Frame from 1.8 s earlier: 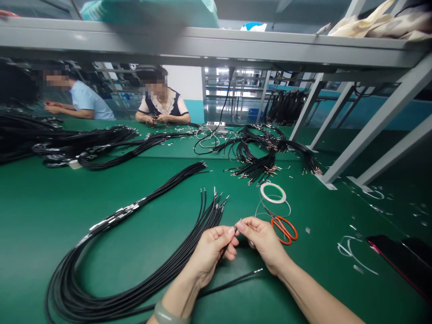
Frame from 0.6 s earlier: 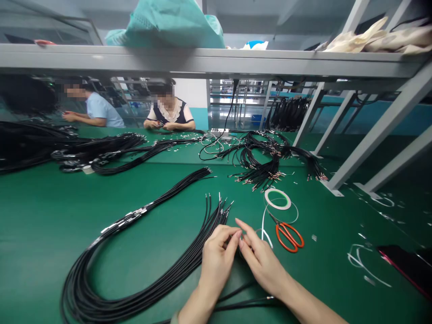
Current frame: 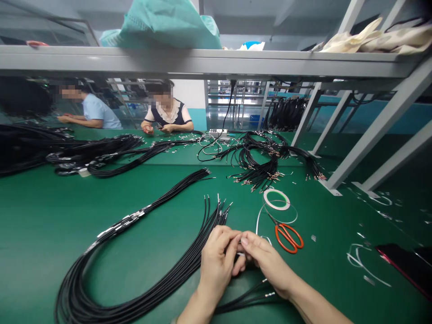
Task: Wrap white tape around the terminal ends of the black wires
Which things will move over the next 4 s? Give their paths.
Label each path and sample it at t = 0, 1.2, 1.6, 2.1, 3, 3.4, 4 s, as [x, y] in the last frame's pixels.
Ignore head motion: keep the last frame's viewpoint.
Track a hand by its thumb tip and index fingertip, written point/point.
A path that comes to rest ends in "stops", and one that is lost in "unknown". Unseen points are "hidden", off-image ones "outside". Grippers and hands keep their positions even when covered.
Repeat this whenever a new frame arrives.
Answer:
white tape strip: [257, 227] [254, 268] [249, 269] [247, 265] [253, 236] [271, 221] [242, 224]
black wire with metal terminal: hidden hidden hidden hidden hidden [222, 224] [231, 223]
left hand: [237, 239]/[244, 237] [232, 235]/[237, 235] [236, 239]/[244, 232] [233, 236]/[239, 237] [232, 235]/[233, 226] [219, 235]/[221, 236] [235, 226]/[232, 229]
right hand: [242, 237]/[236, 247] [243, 236]/[239, 243] [243, 237]/[239, 247] [244, 235]/[239, 243] [245, 234]/[241, 237] [244, 223]/[243, 230] [239, 212]/[240, 213]

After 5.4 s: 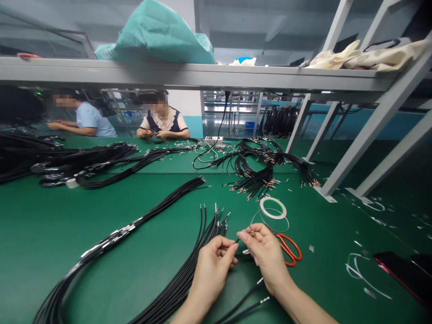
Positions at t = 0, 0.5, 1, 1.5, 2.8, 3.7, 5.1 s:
white tape strip: [246, 251] [246, 255] [247, 260] [246, 262] [244, 263] [247, 272] [250, 274]
left hand: [239, 245]/[237, 249] [236, 247]/[238, 251] [232, 244]/[233, 235] [236, 251]/[239, 242] [239, 244]/[240, 238] [239, 241]/[238, 238] [238, 240]/[241, 249]
right hand: [243, 234]/[248, 231] [241, 236]/[249, 230] [246, 239]/[244, 246] [243, 239]/[244, 251] [242, 242]/[239, 248] [242, 245]/[240, 255] [243, 242]/[241, 251]

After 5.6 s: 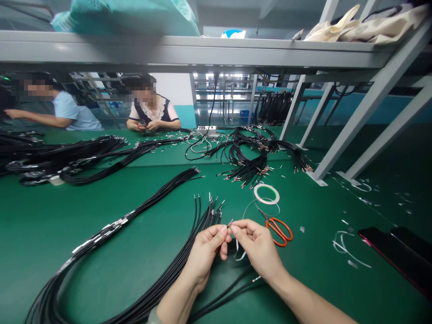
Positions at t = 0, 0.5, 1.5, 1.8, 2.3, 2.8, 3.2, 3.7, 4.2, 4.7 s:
white tape strip: [238, 249] [240, 251] [240, 258] [239, 259] [240, 258] [240, 257] [240, 255] [239, 254] [243, 238] [244, 240]
right hand: [233, 228]/[231, 228] [234, 227]/[231, 231] [232, 234]/[228, 236] [232, 235]/[229, 239] [234, 232]/[233, 240] [234, 232]/[232, 238] [234, 231]/[232, 235] [233, 230]/[231, 233] [243, 218]/[242, 223] [243, 218]/[243, 222]

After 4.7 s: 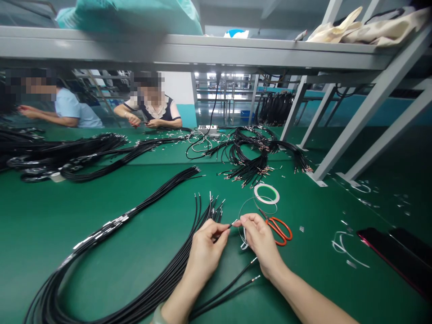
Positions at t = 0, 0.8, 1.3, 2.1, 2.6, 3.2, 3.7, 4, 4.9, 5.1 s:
white tape strip: [244, 238] [242, 222] [244, 220] [251, 233] [233, 229] [242, 255] [247, 256] [251, 244] [247, 234] [246, 237]
black wire with metal terminal: [229, 227] [231, 228] [233, 232] [248, 288] [238, 287] stops
black wire with metal terminal: hidden hidden hidden hidden hidden hidden hidden [214, 223] [237, 227] [236, 230]
left hand: [230, 231]/[232, 230] [233, 230]/[232, 233] [235, 232]/[235, 237] [248, 290]/[250, 291] [232, 230]/[229, 226] [235, 231]/[233, 235] [225, 226]/[227, 228] [214, 233]/[213, 236] [234, 234]/[238, 239] [235, 235]/[239, 240]
right hand: [243, 216]/[243, 220] [238, 224]/[244, 215] [239, 224]/[245, 212] [249, 213]/[247, 208] [235, 230]/[231, 223] [236, 239]/[224, 222] [236, 228]/[232, 231] [244, 216]/[242, 221] [244, 215]/[247, 215] [240, 221]/[243, 214]

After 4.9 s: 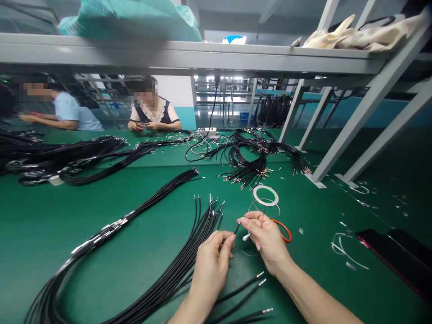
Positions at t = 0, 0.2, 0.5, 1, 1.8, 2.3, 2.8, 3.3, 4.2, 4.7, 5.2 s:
white tape strip: [246, 237] [245, 240] [243, 235] [242, 232] [243, 244] [245, 248] stops
black wire with metal terminal: [236, 229] [235, 233] [236, 232] [229, 224] [228, 227] [231, 229] [234, 228] [234, 228] [231, 226] [233, 228] [235, 227]
left hand: [233, 237]/[238, 241] [235, 237]/[239, 243] [235, 236]/[238, 245] [231, 232]/[231, 227] [230, 232]/[227, 223] [231, 236]/[231, 225] [232, 238]/[236, 228] [233, 236]/[237, 225] [230, 233]/[231, 225] [230, 236]/[233, 225] [231, 238]/[238, 225]
right hand: [243, 217]/[246, 217] [239, 223]/[242, 216] [239, 222]/[241, 214] [244, 218]/[240, 217] [240, 228]/[237, 230] [238, 228]/[241, 235] [239, 226]/[243, 235] [239, 226]/[242, 235] [237, 228]/[237, 237] [238, 228]/[243, 241] [238, 229]/[244, 240]

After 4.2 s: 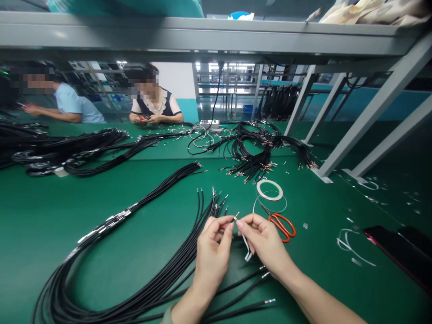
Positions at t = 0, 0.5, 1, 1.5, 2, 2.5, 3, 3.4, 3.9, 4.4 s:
white tape strip: [246, 245] [248, 244] [249, 245] [246, 245] [248, 247] [249, 249] [249, 247] [248, 247] [245, 246] [236, 240]
right hand: [240, 222]/[240, 231] [241, 222]/[246, 235] [241, 223]/[247, 234] [239, 223]/[244, 234] [241, 224]/[245, 234] [240, 226]/[246, 237] [242, 224]/[248, 234] [240, 223]/[246, 234] [239, 225]/[242, 234] [236, 226]/[237, 221]

